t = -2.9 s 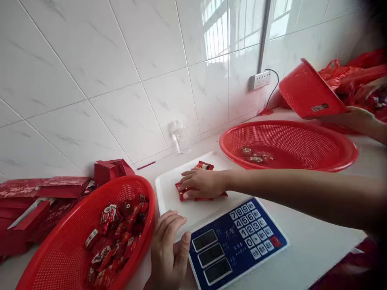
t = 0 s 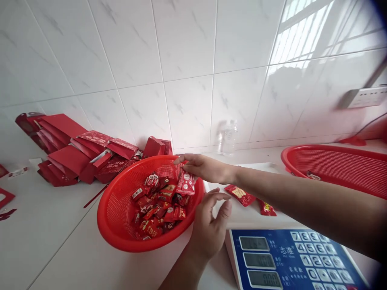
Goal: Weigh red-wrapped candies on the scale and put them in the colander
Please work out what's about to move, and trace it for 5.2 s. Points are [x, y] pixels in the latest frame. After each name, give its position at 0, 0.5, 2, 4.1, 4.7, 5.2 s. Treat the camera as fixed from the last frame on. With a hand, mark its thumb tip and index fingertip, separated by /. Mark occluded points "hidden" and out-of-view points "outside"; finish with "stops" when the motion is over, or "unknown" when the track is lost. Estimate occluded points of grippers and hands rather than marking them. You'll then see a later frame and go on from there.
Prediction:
red candy with white pattern: [186, 183] [225, 201] hidden [290, 179] [272, 180] [290, 166]
left hand: [228, 201]/[232, 199] [233, 210]/[243, 228] [246, 223]/[250, 219] [239, 216]/[243, 216] [236, 216]/[244, 217] [234, 216]/[245, 218]
right hand: [183, 167]/[175, 168] [237, 201]/[243, 207] [242, 197]/[232, 175] [351, 191]/[336, 182] [268, 206]/[249, 176] [274, 168]/[275, 167]

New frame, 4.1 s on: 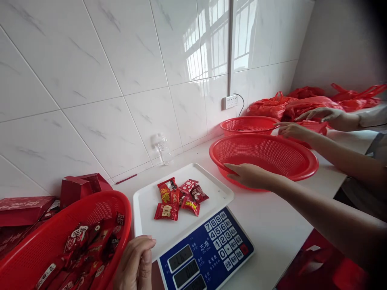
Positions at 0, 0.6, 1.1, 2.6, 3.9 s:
red candy with white pattern: [188, 186] [179, 191] [189, 173] hidden hidden
small dark red candy: [182, 198] [182, 198] [182, 198] [191, 193] hidden
left hand: [146, 253]/[156, 246] [146, 253]/[157, 247] [146, 253]/[157, 247] [150, 255]/[160, 251] [148, 257]/[159, 255]
right hand: [228, 174]/[225, 169] [183, 216]/[171, 190] [183, 176]/[187, 174] [188, 196]/[188, 191] [163, 199]/[163, 190]

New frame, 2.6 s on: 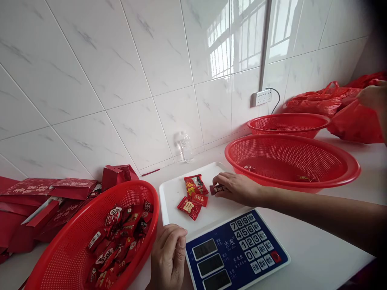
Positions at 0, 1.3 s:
right hand: [213, 192]/[213, 188] [188, 192]/[187, 184]

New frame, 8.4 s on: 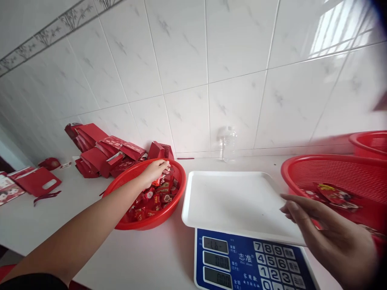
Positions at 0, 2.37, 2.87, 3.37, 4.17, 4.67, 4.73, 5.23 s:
red candy with white label: hidden [250, 199] [251, 199] [251, 199] [254, 197] [257, 198] [258, 198] [250, 198]
slim bright red candy: hidden [255, 220] [255, 220] [255, 220] [254, 218] [243, 213] [241, 212] [232, 207]
dark red candy with gold print: hidden hidden [164, 185] [154, 168] [233, 204] [224, 198] [223, 197] [216, 191]
left hand: [170, 163]/[171, 169] [164, 186]/[160, 182] [170, 192]/[165, 187] [165, 170]/[157, 170] [231, 218]/[238, 203] [276, 226]/[266, 200] [271, 226]/[267, 203] [177, 172]/[177, 165]

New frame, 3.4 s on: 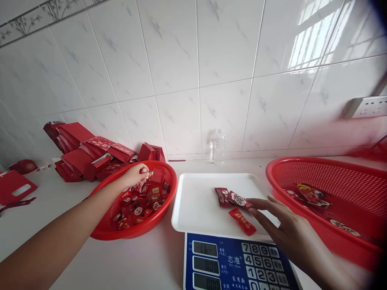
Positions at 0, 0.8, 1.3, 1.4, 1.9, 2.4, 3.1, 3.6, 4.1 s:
slim bright red candy: [242, 221] [242, 220] [231, 214] [230, 214] [221, 209] stops
dark red candy with gold print: [144, 171] [227, 206] [215, 199] [214, 198] [203, 191] stops
handful of red and white candies: hidden hidden hidden hidden hidden hidden hidden [153, 187] [175, 180]
left hand: [155, 173]/[147, 173] [220, 220]/[227, 205] [262, 226]/[252, 201] [258, 226]/[253, 203] [168, 174]/[168, 168] [152, 197]/[153, 192] unknown
right hand: [250, 210]/[245, 204] [247, 215]/[241, 217] [262, 204]/[253, 203] [260, 204]/[252, 203] [260, 209]/[254, 204] [256, 209]/[253, 204] [253, 212]/[251, 206] [254, 212]/[252, 207] [256, 207]/[249, 206]

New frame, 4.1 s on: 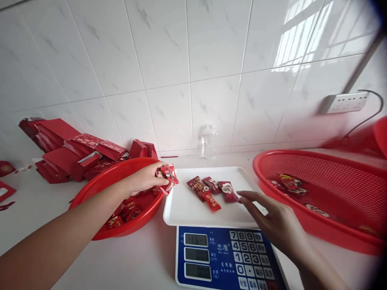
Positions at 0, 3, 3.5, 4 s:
handful of red and white candies: [167, 176] [209, 201] stops

